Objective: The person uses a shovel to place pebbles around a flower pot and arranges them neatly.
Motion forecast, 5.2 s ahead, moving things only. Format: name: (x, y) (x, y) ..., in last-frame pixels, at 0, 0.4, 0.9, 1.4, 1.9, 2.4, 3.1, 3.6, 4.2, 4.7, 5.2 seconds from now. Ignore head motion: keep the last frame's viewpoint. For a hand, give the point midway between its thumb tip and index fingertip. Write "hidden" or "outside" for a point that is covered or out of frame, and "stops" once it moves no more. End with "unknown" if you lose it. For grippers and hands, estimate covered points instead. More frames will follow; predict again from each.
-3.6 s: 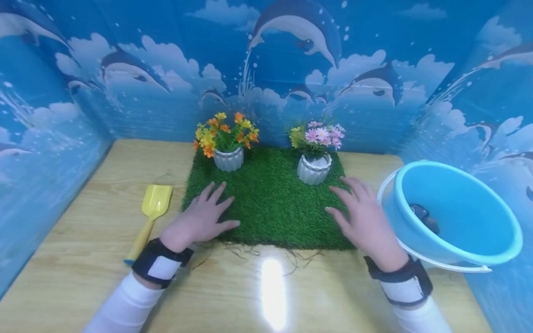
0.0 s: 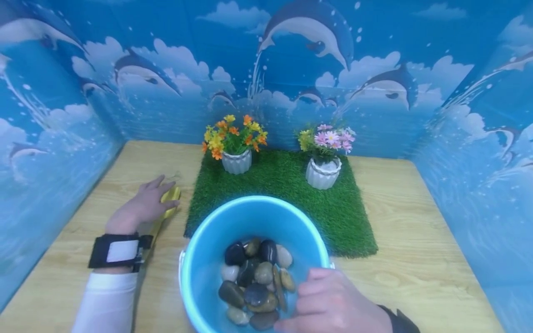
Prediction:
yellow toy shovel: (163, 215) (164, 216) (164, 222) (167, 185) (182, 159) (244, 231) (272, 247) (279, 228) (282, 236) (271, 245) (259, 254)
oblong brown pebble: (252, 247) (252, 247) (252, 247) (252, 247) (252, 247) (252, 247) (252, 247) (252, 247) (252, 247) (252, 247) (239, 252)
left hand: (175, 193) (176, 197) (170, 196) (157, 167) (141, 172) (185, 235) (224, 262) (209, 271) (190, 288) (191, 285) (193, 282)
right hand: outside outside outside outside (284, 320) (308, 257) (314, 239) (316, 229) (310, 236) (298, 255) (288, 262)

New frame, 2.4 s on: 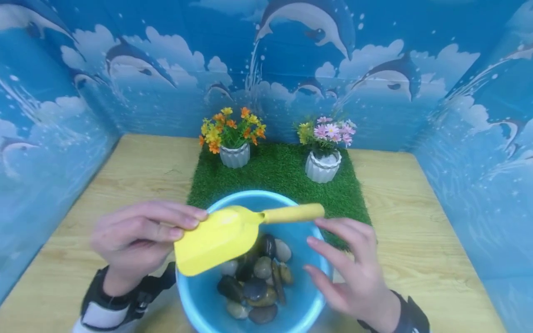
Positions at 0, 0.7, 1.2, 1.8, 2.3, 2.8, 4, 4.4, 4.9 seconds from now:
yellow toy shovel: (242, 228) (270, 244) (277, 224) (280, 232) (269, 241) (258, 249) (266, 247) (276, 202) (252, 176)
oblong brown pebble: (250, 242) (250, 242) (250, 242) (250, 242) (250, 242) (237, 247) (233, 246) (246, 196) (230, 172)
left hand: (180, 233) (221, 259) (206, 268) (187, 285) (187, 283) (189, 280) stops
right hand: (307, 254) (313, 235) (315, 224) (309, 231) (297, 250) (287, 257) (300, 250) (309, 210) (277, 184)

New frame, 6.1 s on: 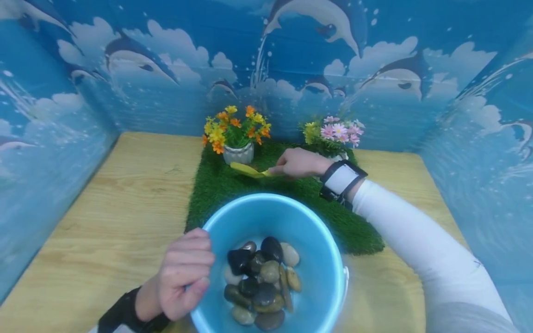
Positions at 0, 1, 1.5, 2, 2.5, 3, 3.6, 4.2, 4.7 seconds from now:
yellow toy shovel: (254, 172) (283, 249) (265, 259) (252, 268) (264, 281) (283, 260) (273, 162) (244, 176) (240, 172)
rounded triangular black pebble: (239, 261) (239, 261) (238, 262) (230, 271) (229, 297) (239, 268) (244, 154) (224, 172) (225, 165)
right hand: (277, 176) (318, 245) (293, 258) (285, 259) (296, 264) (318, 245) (294, 166) (260, 179) (257, 176)

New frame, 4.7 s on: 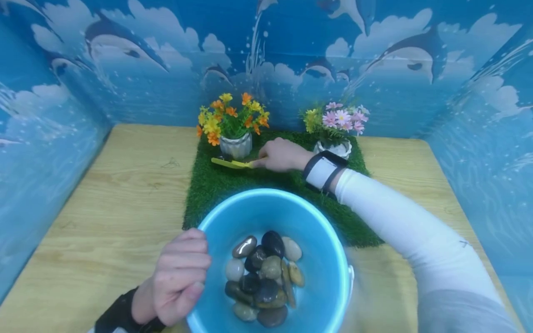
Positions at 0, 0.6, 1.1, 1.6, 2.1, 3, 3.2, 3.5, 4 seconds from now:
yellow toy shovel: (238, 165) (258, 161) (279, 232) (278, 247) (261, 265) (265, 282) (269, 271) (273, 202) (270, 162)
round gray-olive pebble: (271, 267) (271, 267) (271, 267) (271, 267) (241, 307) (239, 317) (240, 300) (236, 211) (246, 158)
right hand: (255, 168) (287, 165) (314, 217) (306, 234) (287, 243) (291, 257) (300, 243) (304, 192) (290, 162)

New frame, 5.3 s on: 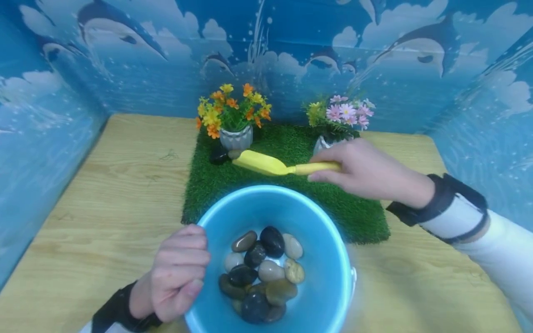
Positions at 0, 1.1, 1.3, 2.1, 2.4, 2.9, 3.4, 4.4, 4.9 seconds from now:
yellow toy shovel: (278, 167) (278, 233) (270, 243) (251, 269) (265, 279) (289, 231) (298, 152) (279, 141) (292, 128)
large oval black pebble: (272, 241) (268, 244) (251, 248) (220, 293) (241, 309) (261, 253) (274, 152) (255, 143) (261, 147)
right hand: (306, 174) (312, 237) (307, 238) (281, 242) (289, 251) (320, 209) (327, 152) (303, 138) (322, 122)

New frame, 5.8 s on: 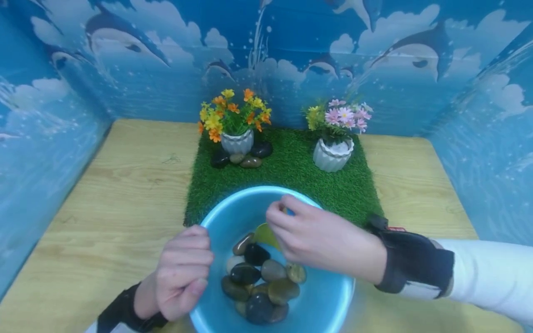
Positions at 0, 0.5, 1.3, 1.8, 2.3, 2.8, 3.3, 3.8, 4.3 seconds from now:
yellow toy shovel: (267, 234) (262, 251) (254, 268) (263, 259) (280, 187) (289, 147) (278, 149) (287, 142) (290, 196)
flat oblong black pebble: (257, 254) (251, 273) (240, 286) (245, 278) (251, 197) (269, 147) (262, 150) (249, 152) (249, 152)
right hand: (292, 222) (284, 223) (275, 236) (286, 228) (313, 172) (314, 147) (296, 150) (312, 142) (342, 174)

